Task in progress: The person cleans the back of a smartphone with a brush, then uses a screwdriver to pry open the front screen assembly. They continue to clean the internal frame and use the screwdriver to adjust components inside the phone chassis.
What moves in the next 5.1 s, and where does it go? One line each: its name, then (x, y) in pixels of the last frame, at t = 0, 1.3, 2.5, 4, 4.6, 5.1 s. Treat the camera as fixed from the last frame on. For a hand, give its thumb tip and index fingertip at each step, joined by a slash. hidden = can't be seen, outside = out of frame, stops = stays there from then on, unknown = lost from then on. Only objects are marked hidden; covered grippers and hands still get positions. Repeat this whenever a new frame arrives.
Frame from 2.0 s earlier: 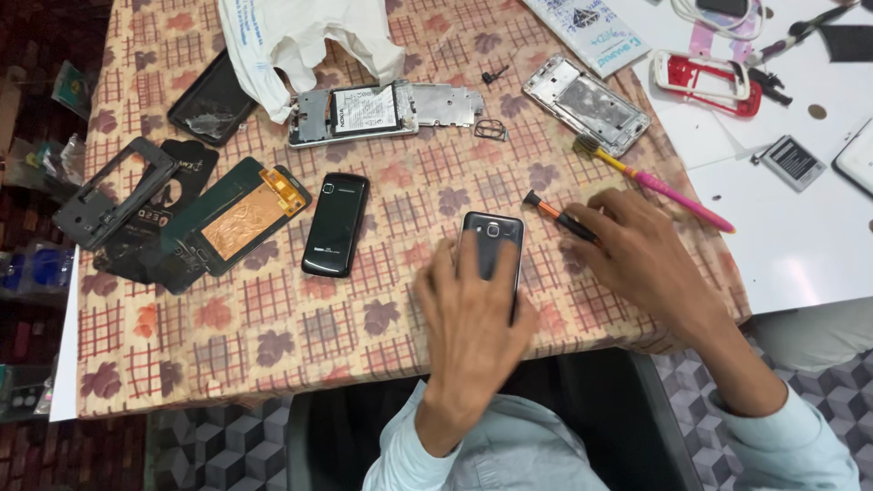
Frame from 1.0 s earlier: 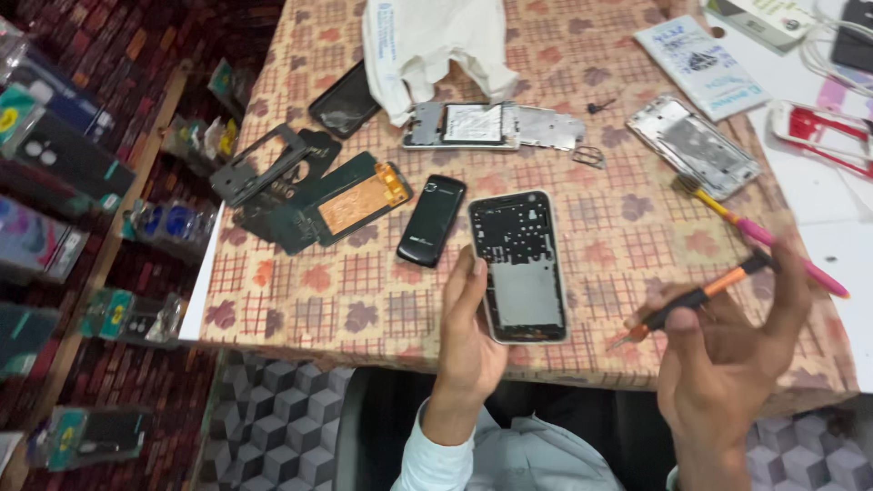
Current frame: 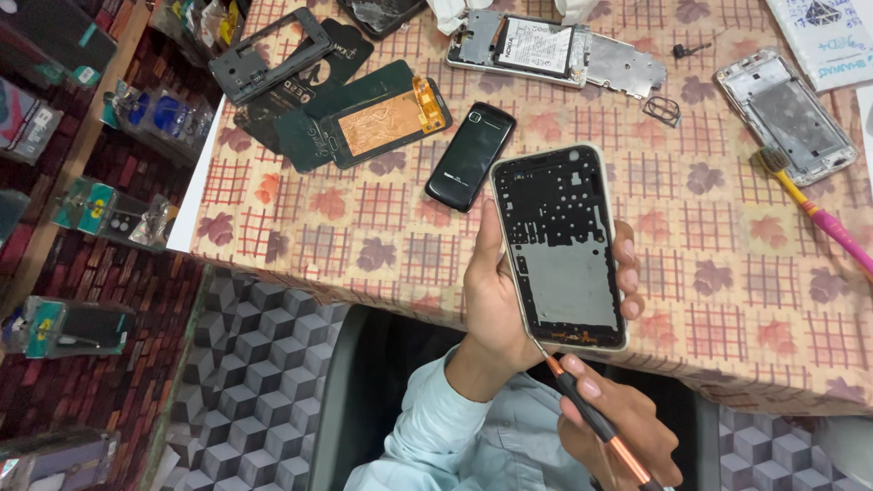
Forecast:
smartphone chassis with white rim and dark back: (559, 248) (580, 262) (595, 274) (622, 314) (627, 339) (638, 336)
black and orange screwdriver: (591, 416) (556, 365) (557, 364) (585, 348) (579, 382) (562, 381)
left hand: (479, 206)/(601, 231) (505, 215)/(622, 246) (526, 228)/(638, 262) (545, 283)/(616, 281) (534, 307)/(596, 280) (543, 332)/(616, 292)
right hand: (567, 391)/(596, 382) (550, 373)/(567, 379) (546, 373)/(566, 373) (566, 391)/(589, 373) (569, 388)/(597, 392) (550, 384)/(572, 390)

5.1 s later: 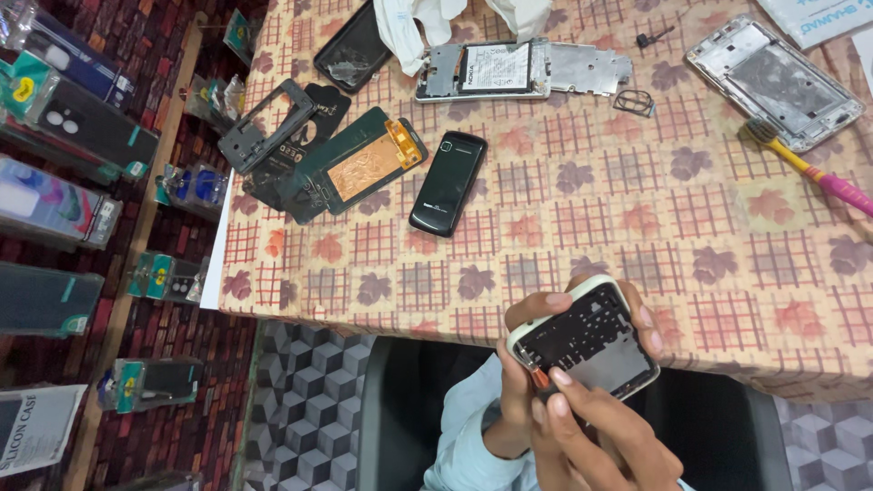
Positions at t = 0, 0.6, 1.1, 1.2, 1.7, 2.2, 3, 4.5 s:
smartphone chassis with white rim and dark back: (585, 344) (576, 329) (436, 309) (430, 333) (456, 396) (462, 385) (492, 368) (477, 339)
black and orange screwdriver: (547, 393) (552, 371) (600, 416) (592, 400) (572, 354) (564, 390) (559, 374) (567, 341)
left hand: (500, 350)/(557, 304) (493, 344)/(538, 293) (329, 360)/(333, 276) (356, 403)/(320, 308) outside/(409, 422) (495, 469)/(369, 453) (517, 441)/(441, 402) (470, 384)/(397, 305)
right hand: (539, 396)/(553, 401) (545, 375)/(566, 385) (590, 418)/(601, 380) (583, 407)/(593, 366) (562, 365)/(556, 315) (560, 396)/(543, 346) (562, 405)/(535, 343) (551, 358)/(542, 293)

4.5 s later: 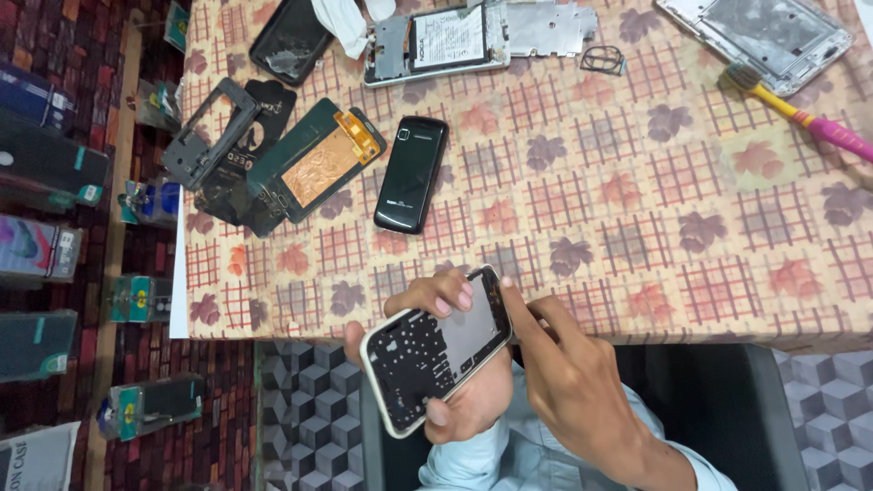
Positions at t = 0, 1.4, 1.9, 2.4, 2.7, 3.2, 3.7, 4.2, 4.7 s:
smartphone chassis with white rim and dark back: (436, 351) (398, 332) (405, 318) (410, 317) (426, 312) (440, 310) (463, 316) (477, 323) (476, 322)
black and orange screwdriver: (542, 327) (552, 333) (547, 355) (549, 338) (544, 342) (550, 343) (561, 352) (568, 352) (553, 332)
left hand: (429, 405)/(347, 323) (327, 367)/(317, 261) (312, 347)/(311, 254) (321, 350)/(321, 256) (338, 336)/(353, 242) (360, 330)/(388, 239) (386, 314)/(433, 232) (406, 310)/(461, 235) (404, 309)/(460, 236)
right hand: (528, 345)/(510, 280) (546, 346)/(519, 299) (531, 348)/(531, 321) (527, 338)/(509, 300) (537, 337)/(508, 298) (544, 356)/(518, 304) (553, 357)/(531, 306) (558, 354)/(540, 307) (548, 345)/(526, 292)

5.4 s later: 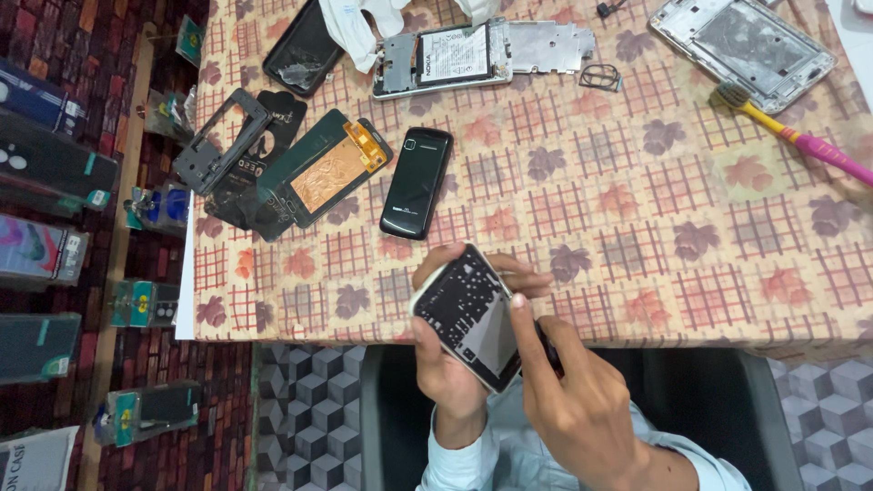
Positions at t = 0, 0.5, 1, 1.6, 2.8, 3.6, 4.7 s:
smartphone chassis with white rim and dark back: (469, 316) (465, 315) (476, 325) (478, 331) (482, 344) stops
black and orange screwdriver: (547, 348) (545, 346) (540, 320) (548, 311) (509, 312) (507, 328) (521, 402)
left hand: (415, 319)/(463, 247) (405, 317)/(453, 243) (425, 316)/(477, 252) (410, 311)/(470, 250) (417, 315)/(490, 258) (421, 307)/(505, 255) (398, 307)/(496, 281)
right hand: (541, 349)/(522, 298) (534, 357)/(521, 302) (531, 316)/(512, 267) (546, 310)/(507, 266) (522, 316)/(481, 292) (514, 337)/(476, 308) (522, 419)/(485, 371)

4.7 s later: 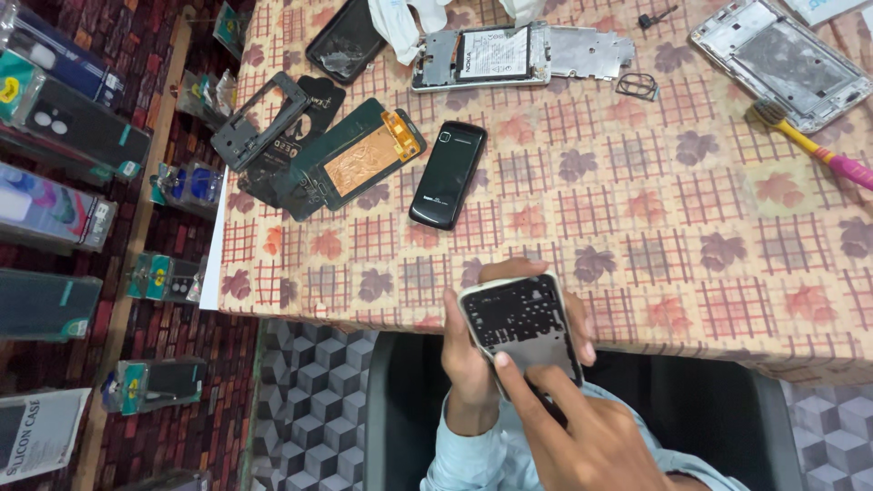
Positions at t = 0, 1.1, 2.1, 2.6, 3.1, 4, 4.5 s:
smartphone chassis with white rim and dark back: (522, 331) (490, 311) (497, 319) (504, 323) (508, 323) (543, 332) (534, 338)
black and orange screwdriver: (543, 398) (535, 396) (538, 404) (536, 403) (533, 400) (535, 376) (539, 390)
left hand: (437, 290)/(535, 271) (394, 281)/(488, 244) (405, 295)/(480, 248) (414, 296)/(488, 259) (415, 294)/(493, 254) (455, 301)/(540, 269) (449, 304)/(532, 272)
right hand: (542, 415)/(510, 364) (533, 415)/(502, 361) (537, 419)/(506, 366) (535, 416)/(501, 362) (532, 413)/(503, 359) (523, 385)/(500, 334) (527, 401)/(507, 346)

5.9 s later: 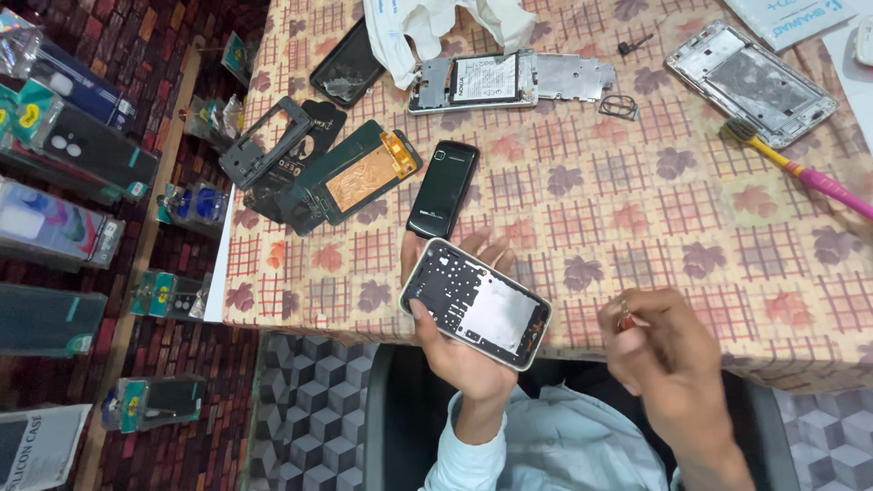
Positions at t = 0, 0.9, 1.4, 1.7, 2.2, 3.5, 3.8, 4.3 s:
smartphone chassis with white rim and dark back: (476, 304) (452, 350) (452, 346) (461, 338) (465, 330) (481, 316) stops
black and orange screwdriver: (628, 322) hidden hidden (664, 329) (653, 292) (632, 337) (601, 371) (610, 391)
left hand: (410, 308)/(410, 240) (444, 372)/(375, 305) (451, 370)/(383, 310) (466, 365)/(394, 304) (476, 350)/(402, 290) (485, 379)/(437, 320) (502, 377)/(448, 324) (504, 383)/(450, 327)
right hand: (615, 322)/(619, 305) (679, 328)/(662, 330) (666, 318)/(672, 311) (727, 314)/(695, 318) (664, 259)/(682, 213) (644, 340)/(669, 328) (604, 382)/(623, 364) (611, 405)/(628, 390)

